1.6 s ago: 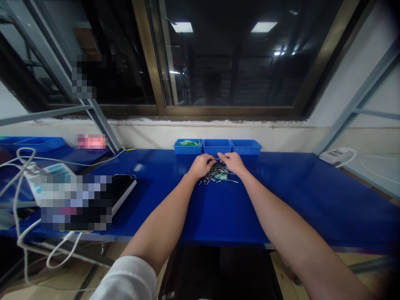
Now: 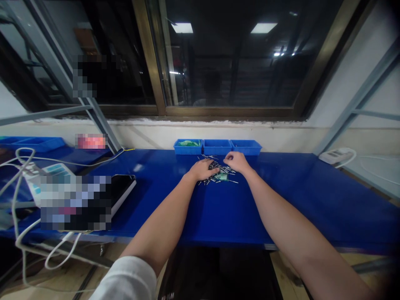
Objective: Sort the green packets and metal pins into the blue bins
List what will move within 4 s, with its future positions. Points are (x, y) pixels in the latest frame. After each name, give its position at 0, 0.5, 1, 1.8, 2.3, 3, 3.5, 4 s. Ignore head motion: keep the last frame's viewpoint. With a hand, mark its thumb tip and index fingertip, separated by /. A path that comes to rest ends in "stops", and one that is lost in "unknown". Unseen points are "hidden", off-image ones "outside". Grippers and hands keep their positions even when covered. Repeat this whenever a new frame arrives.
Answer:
thin metal pin: hidden hidden (217, 159) (224, 148) hidden hidden hidden hidden
left hand: (219, 170)/(215, 162) (218, 168)/(215, 162) (216, 161)/(218, 163) (212, 159)/(211, 155) (214, 162)/(212, 158) (214, 166)/(215, 166) (216, 165)/(217, 161) (214, 161)/(215, 163)
right hand: (224, 160)/(225, 160) (221, 161)/(220, 164) (217, 155)/(222, 165) (221, 154)/(221, 148) (221, 161)/(227, 146) (217, 167)/(217, 166) (219, 160)/(219, 162) (218, 160)/(218, 160)

